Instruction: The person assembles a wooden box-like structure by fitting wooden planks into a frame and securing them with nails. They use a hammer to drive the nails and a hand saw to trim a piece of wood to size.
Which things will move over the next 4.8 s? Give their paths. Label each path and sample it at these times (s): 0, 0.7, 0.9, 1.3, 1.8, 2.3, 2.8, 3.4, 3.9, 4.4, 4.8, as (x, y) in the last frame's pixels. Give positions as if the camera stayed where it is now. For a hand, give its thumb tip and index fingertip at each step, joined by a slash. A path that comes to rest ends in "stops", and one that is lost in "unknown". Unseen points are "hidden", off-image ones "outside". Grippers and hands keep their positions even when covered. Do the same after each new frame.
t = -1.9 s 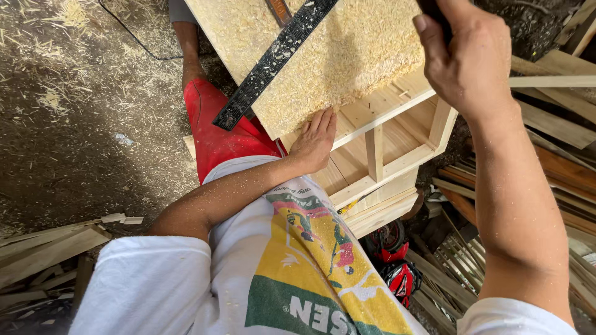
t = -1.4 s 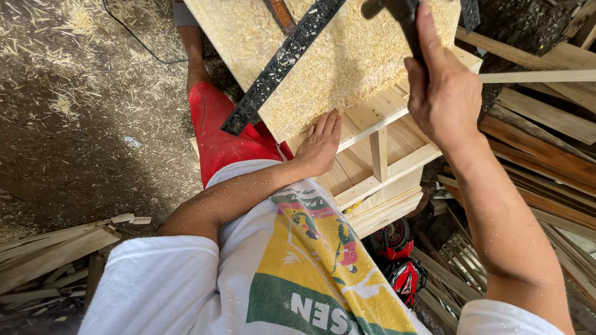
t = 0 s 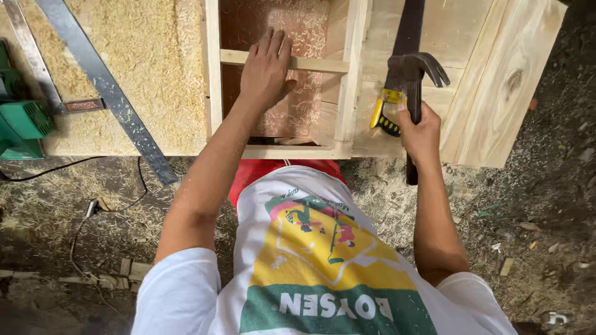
claw hammer with black handle: (413, 98) (343, 86) (361, 91) (435, 82) stops
wide wooden plank with a dark knot: (508, 84) (508, 84) (508, 84) (508, 84) (508, 84) (544, 133) (468, 173) (319, 274) outside (221, 118) (244, 68)
left hand: (291, 81)/(284, 41) (299, 76)/(283, 60) (300, 77)/(289, 53) (273, 128)/(267, 118) (190, 150)/(186, 146) (335, 112)/(328, 104) (400, 162)/(398, 155) outside outside (186, 226)/(170, 208) (210, 177)/(204, 174)
right hand: (399, 106)/(403, 116) (356, 104)/(363, 104) (373, 103)/(377, 101) (439, 88)/(449, 82) (521, 168)/(502, 171) (500, 167)/(488, 164) (416, 211)/(414, 195) (379, 263)/(368, 239) (303, 305)/(297, 294) (258, 139)/(252, 116) (273, 75)/(262, 71)

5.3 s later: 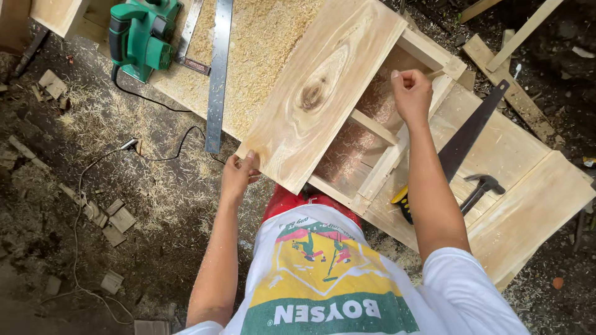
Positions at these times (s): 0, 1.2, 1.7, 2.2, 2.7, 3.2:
wide wooden plank with a dark knot: (319, 93) (315, 93) (303, 76) stops
plain wide wooden plank: (531, 219) (531, 219) (531, 219) (486, 264) (491, 261) (502, 259)
left hand: (250, 154)/(241, 154) (250, 144)/(246, 148) (267, 129)/(252, 119) (296, 172)/(291, 161) (374, 271)/(377, 261) (436, 293)/(447, 280)
right hand: (393, 72)/(396, 79) (426, 7)/(422, 2) (510, 216)/(509, 218) (501, 315)/(477, 298) (472, 322)/(471, 310) (491, 280)/(459, 258)

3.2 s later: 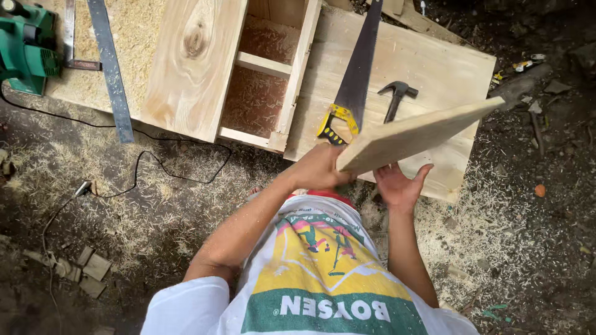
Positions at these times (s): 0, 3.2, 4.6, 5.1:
claw hammer with black handle: (394, 104) (394, 104) (401, 117) (502, 189)
plain wide wooden plank: (419, 135) (255, 102) stops
left hand: (350, 174)/(357, 158) (251, 164)/(234, 176) (345, 203)/(340, 202) (405, 180)/(370, 158)
right hand: (419, 160)/(386, 153) outside (386, 138)/(401, 128) (506, 195)/(507, 201)

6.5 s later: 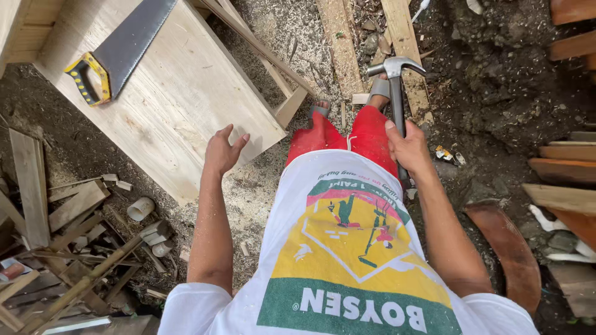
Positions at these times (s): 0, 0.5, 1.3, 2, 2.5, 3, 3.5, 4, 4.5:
claw hammer with black handle: (397, 107) (380, 38) (227, 85) stops
hand saw with yellow and black handle: (128, 45) (128, 45) (99, 49) outside (291, 40) (274, 48) (296, 57) (255, 28) (260, 35)
left hand: (250, 137)/(230, 125) (205, 60)/(201, 64) outside unknown
right hand: (386, 123)/(389, 133) (384, 64)/(395, 64) (190, 27)/(199, 40) outside (341, 17)/(336, 22) (315, 33)/(316, 37) (311, 18)/(310, 16) (293, 17)/(299, 20) (286, 14)/(286, 19)

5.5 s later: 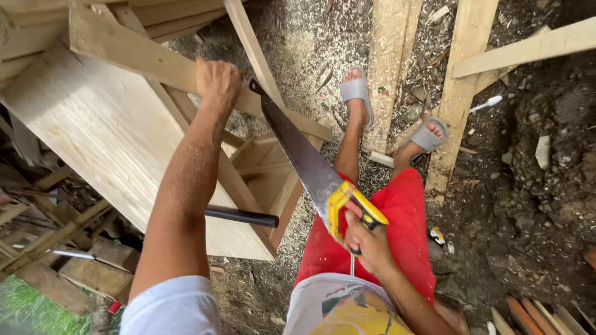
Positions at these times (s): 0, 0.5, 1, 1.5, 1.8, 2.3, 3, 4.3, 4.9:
claw hammer with black handle: (233, 215) (233, 215) (233, 215) (233, 215) (233, 215) (233, 215) (201, 200) (142, 22) outside
hand saw with yellow and black handle: (309, 166) (286, 119) (287, 125) (391, 178) (390, 159) (120, 137) (112, 199) (135, 202) (135, 202)
narrow wooden strip: (158, 61) (161, 57) (226, 87) (499, 115) hidden hidden hidden hidden hidden
left hand: (231, 69)/(222, 82) (203, 44)/(195, 37) (241, 31)/(238, 42) (421, 74)/(403, 78) outside (232, 279)/(241, 231) (162, 237)/(169, 229) (138, 15)/(162, 6) outside
right hand: (328, 186)/(330, 178) (311, 148)/(312, 132) (309, 145)/(310, 141) (426, 204)/(424, 203) (445, 213)/(448, 212) (233, 254)/(211, 215) (243, 208)/(251, 188) (172, 42)/(156, 17) (267, 36)/(302, 47)

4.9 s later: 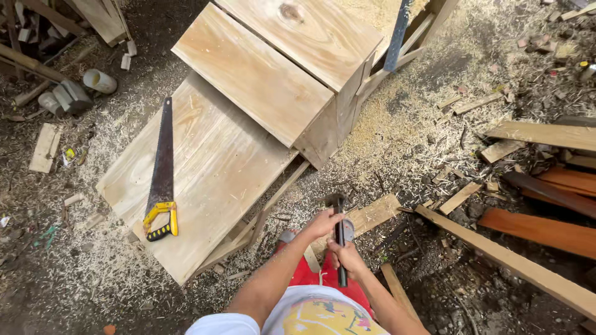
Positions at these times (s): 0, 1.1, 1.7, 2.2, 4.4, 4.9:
claw hammer with black handle: (340, 233) (405, 92) outside (412, 1) stops
wide wooden plank with a dark knot: (312, 28) (312, 28) (312, 28) (341, 37) (344, 67) (343, 65)
plain wide wooden plank: (253, 74) (253, 74) (259, 98) (286, 117) (304, 129) hidden
left hand: (343, 207)/(338, 206) (258, 146)/(254, 148) (282, 144)/(259, 141) (279, 146)/(256, 139) (278, 148)/(276, 147) unknown
right hand: (327, 236)/(329, 248) (398, 114)/(404, 120) (414, 6)/outside (348, 38)/(341, 37) (353, 43)/(352, 49) (357, 39)/(346, 39)

